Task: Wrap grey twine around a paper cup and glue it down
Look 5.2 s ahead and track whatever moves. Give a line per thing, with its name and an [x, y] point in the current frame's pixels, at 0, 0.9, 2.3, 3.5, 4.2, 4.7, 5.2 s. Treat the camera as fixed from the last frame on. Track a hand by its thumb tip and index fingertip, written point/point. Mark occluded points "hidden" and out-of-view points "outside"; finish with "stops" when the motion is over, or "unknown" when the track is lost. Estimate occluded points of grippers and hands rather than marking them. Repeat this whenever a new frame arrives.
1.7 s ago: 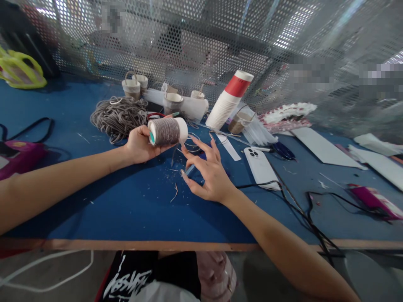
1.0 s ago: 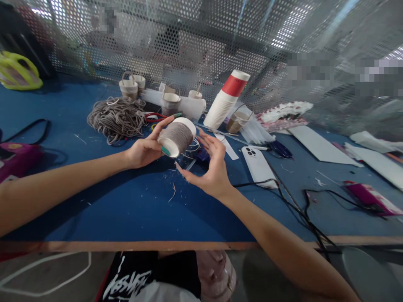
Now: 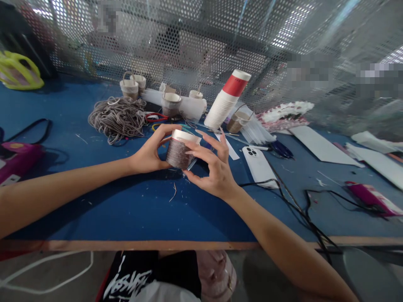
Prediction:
paper cup wrapped in grey twine: [183, 149] [183, 145] [175, 154] [174, 152] [174, 148] [184, 149] [181, 145]
left hand: [177, 165]/[181, 130] [175, 170]/[176, 127] [166, 166]/[183, 131] [163, 165]/[182, 131] [163, 160]/[178, 128] [174, 167]/[178, 129] [180, 160]/[178, 126]
right hand: [186, 165]/[188, 154] [185, 168]/[209, 156] [194, 172]/[192, 155] [197, 174]/[195, 172] [201, 167]/[205, 170] [186, 168]/[201, 134] [191, 165]/[194, 140]

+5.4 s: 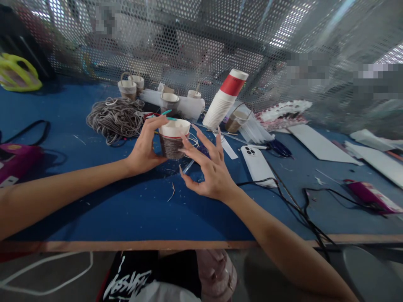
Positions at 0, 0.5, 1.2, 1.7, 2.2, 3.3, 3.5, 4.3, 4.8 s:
blue hot glue gun: [203, 153] [203, 153] [210, 148] [225, 133] [230, 135] [217, 146] stops
left hand: [177, 157]/[169, 123] [173, 152]/[161, 116] [174, 151]/[161, 116] [167, 144]/[167, 117] [167, 145]/[170, 118] [167, 151]/[176, 124] [167, 152]/[176, 125] [166, 152]/[176, 126] [169, 151]/[174, 124]
right hand: [187, 169]/[179, 153] [200, 158]/[207, 136] [205, 158]/[216, 144] [214, 136]/[220, 131] [211, 142]/[225, 126] [202, 153]/[212, 139] [203, 154]/[212, 139] [203, 155]/[209, 142] [205, 154]/[212, 145]

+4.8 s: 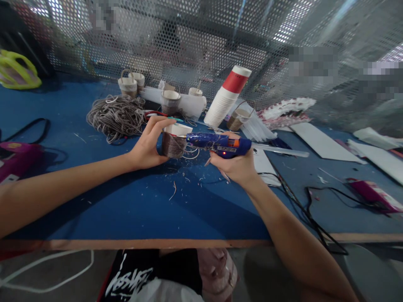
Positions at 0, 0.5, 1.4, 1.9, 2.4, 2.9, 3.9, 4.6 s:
paper cup wrapped in grey twine: [175, 142] [175, 140] [174, 137] [173, 136] [181, 147] [181, 148] [182, 152] [181, 151]
blue hot glue gun: [223, 145] [225, 144] [229, 142] [228, 142] [214, 150] [208, 149] stops
left hand: [170, 150]/[176, 122] [170, 149]/[173, 121] [174, 152]/[171, 119] [173, 151]/[169, 117] [176, 166]/[176, 119] [176, 163]/[179, 128] [176, 168]/[183, 131] [175, 167]/[182, 130]
right hand: [207, 152]/[214, 143] [210, 154]/[216, 145] [214, 151]/[218, 147] [214, 151]/[219, 146] [202, 158]/[222, 130] [210, 140]/[221, 124] [197, 169]/[200, 162] [206, 167]/[207, 165]

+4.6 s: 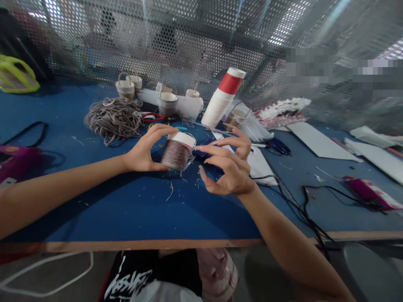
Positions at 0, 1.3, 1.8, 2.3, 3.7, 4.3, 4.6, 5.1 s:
left hand: [172, 168]/[178, 132] [171, 171]/[177, 134] [167, 173]/[173, 130] [165, 171]/[172, 127] [163, 170]/[172, 129] [169, 168]/[172, 128] [172, 166]/[173, 130] [172, 166]/[174, 131]
right hand: [202, 167]/[203, 165] [210, 167]/[212, 172] [209, 167]/[213, 176] [206, 168]/[209, 175] [202, 173]/[204, 172] [212, 168]/[213, 174] [205, 172]/[204, 170] [207, 169]/[207, 166]

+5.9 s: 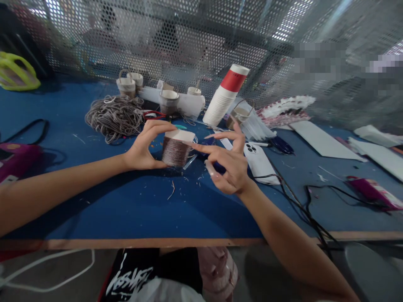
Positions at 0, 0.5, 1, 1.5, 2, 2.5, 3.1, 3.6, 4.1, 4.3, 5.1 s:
paper cup wrapped in grey twine: [178, 148] [177, 142] [179, 145] [179, 146] [177, 144] [180, 151] [173, 136] stops
blue hot glue gun: [205, 151] [205, 151] [205, 151] [205, 151] [205, 151] [209, 149] [234, 126] [218, 144] [217, 144] [218, 144] [221, 142]
left hand: [175, 165]/[175, 128] [171, 163]/[167, 121] [171, 167]/[167, 119] [174, 161]/[177, 121] [174, 157]/[173, 126] [174, 166]/[178, 134] [172, 149]/[168, 118] [171, 148]/[173, 120] [172, 149]/[174, 119] [171, 149]/[174, 120] [170, 148]/[170, 119]
right hand: [205, 166]/[211, 170] [213, 148]/[213, 152] [186, 173]/[203, 135] [184, 164]/[197, 136] [200, 153]/[213, 127] [208, 160]/[213, 153] [238, 131]/[222, 142] [197, 151]/[210, 167] [199, 152]/[213, 169] [198, 152]/[213, 168] [202, 152]/[212, 162]

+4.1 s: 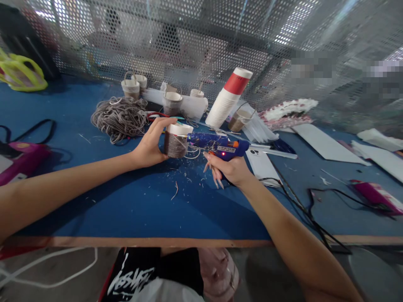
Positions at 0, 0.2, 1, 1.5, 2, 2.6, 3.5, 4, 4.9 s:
paper cup wrapped in grey twine: [178, 141] [178, 141] [176, 139] [175, 137] [173, 136] [169, 143] [169, 150] stops
blue hot glue gun: [222, 146] [222, 146] [225, 145] [227, 144] [225, 143] [213, 156] [209, 157] stops
left hand: [176, 150]/[178, 121] [175, 150]/[178, 122] [173, 149]/[174, 121] [174, 148]/[172, 120] [174, 147]/[172, 119] [165, 159]/[175, 116] stops
right hand: [202, 153]/[217, 171] [202, 154]/[216, 170] [205, 153]/[215, 164] [205, 153]/[215, 163] [207, 152]/[217, 162] [202, 164]/[217, 135] [206, 168]/[187, 150] [206, 166]/[196, 156] [205, 165]/[190, 162]

